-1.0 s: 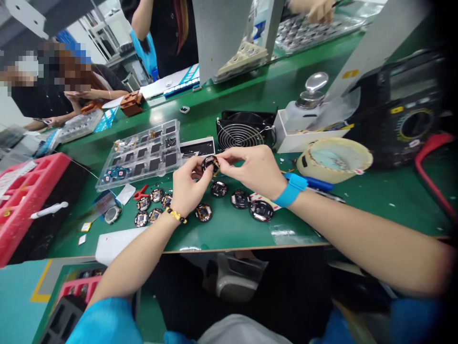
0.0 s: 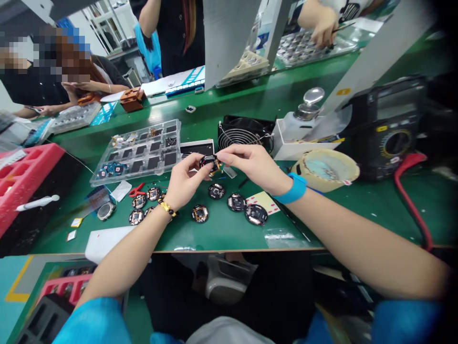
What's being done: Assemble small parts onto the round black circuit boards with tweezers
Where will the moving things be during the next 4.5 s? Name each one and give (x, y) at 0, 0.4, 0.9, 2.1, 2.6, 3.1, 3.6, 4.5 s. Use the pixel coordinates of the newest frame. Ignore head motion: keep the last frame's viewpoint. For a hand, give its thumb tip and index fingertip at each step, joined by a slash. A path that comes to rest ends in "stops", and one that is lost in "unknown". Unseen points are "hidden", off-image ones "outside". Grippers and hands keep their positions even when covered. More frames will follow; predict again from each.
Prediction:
round black circuit board: (210, 164) (209, 167) (203, 162) (199, 191) stops
small gold flex-cable part: hidden (217, 166) (213, 165) (221, 167) (213, 174) (206, 164) (145, 123) hidden
left hand: (216, 166)/(210, 166) (217, 168)/(209, 171) (209, 162)/(203, 166) (201, 189)/(203, 187) (214, 182)/(212, 169) (205, 164)/(207, 165) (145, 130)/(145, 127) (193, 193)/(195, 187)
right hand: (216, 156)/(215, 160) (222, 159)/(221, 163) (223, 157)/(220, 162) (225, 162)/(219, 165) (209, 168)/(211, 166) (210, 158)/(208, 164) (211, 160)/(206, 170) (213, 173)/(215, 177)

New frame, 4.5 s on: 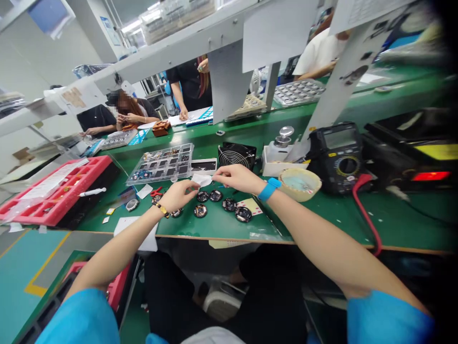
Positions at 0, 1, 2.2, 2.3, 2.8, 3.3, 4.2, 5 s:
round black circuit board: (203, 197) (200, 185) (199, 174) (199, 173) (200, 176) (200, 175) (200, 174) (202, 177)
black tweezers: (273, 225) (273, 225) (216, 160) (216, 161) stops
left hand: (198, 194)/(200, 191) (204, 184)/(200, 181) (201, 180)/(201, 168) (202, 180)/(201, 168) (203, 183)/(202, 170) stops
right hand: (212, 179)/(215, 183) (266, 204)/(257, 204) (206, 162)/(212, 163) (205, 163)/(210, 165) (204, 170)/(205, 170) (203, 166)/(206, 170) stops

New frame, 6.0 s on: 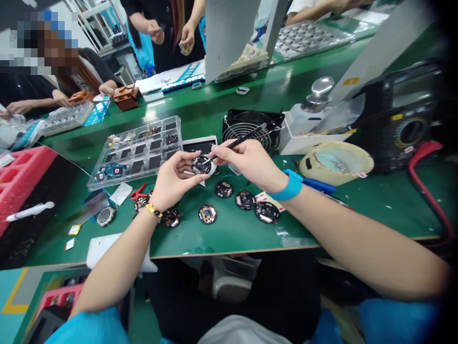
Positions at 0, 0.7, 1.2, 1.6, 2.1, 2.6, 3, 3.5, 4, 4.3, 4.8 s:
black tweezers: (235, 144) (235, 145) (237, 145) (234, 153) (238, 143) (239, 142) (244, 138) (237, 144) stops
left hand: (211, 179)/(200, 157) (211, 179)/(200, 158) (211, 179)/(199, 159) (210, 176)/(199, 157) (209, 175)/(198, 155) (209, 176)/(200, 157) (211, 177)/(203, 157) (213, 178)/(204, 158) (213, 180)/(208, 158) stops
right hand: (206, 149)/(212, 160) (207, 152)/(213, 165) (208, 153)/(212, 166) (200, 165)/(205, 175) (211, 151)/(213, 157) (208, 153)/(213, 164) (212, 145)/(215, 157) (209, 150)/(213, 159) (210, 148)/(212, 164) stops

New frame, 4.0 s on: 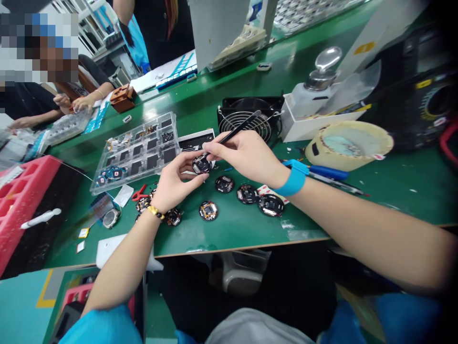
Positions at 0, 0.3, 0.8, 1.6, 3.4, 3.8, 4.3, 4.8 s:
round black circuit board: (203, 165) (203, 166) (204, 167) (201, 181) (204, 177) stops
black tweezers: (232, 135) (231, 135) (233, 135) (243, 122) (243, 115) (230, 126) (229, 133) (230, 128)
left hand: (210, 176)/(203, 154) (209, 178)/(205, 155) (210, 178)/(204, 155) (207, 191)/(208, 172) (191, 163)/(187, 176) (172, 155)/(174, 172) (50, 287)/(77, 260) (109, 269)/(107, 267)
right hand: (202, 144)/(207, 160) (202, 143)/(206, 160) (201, 144)/(205, 161) (208, 125)/(211, 144) (210, 127)/(217, 138) (204, 132)/(214, 143) (200, 143)/(211, 150) (204, 142)/(213, 148)

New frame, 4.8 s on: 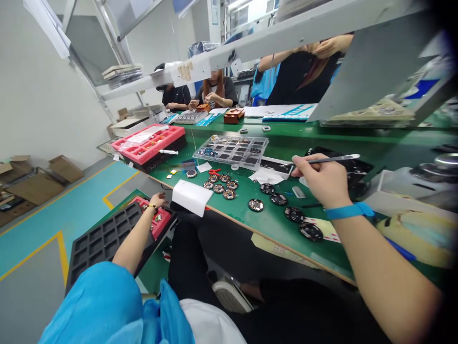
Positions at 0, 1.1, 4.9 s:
round black circuit board with copper parts: (255, 204) (255, 204) (275, 165)
black tweezers: (320, 161) (309, 163) hidden
left hand: (170, 197)/(168, 196) (221, 194)/(217, 191) (284, 167)/(281, 165)
right hand: (294, 159)/(297, 167) (288, 162)/(288, 173) (295, 162)/(288, 161)

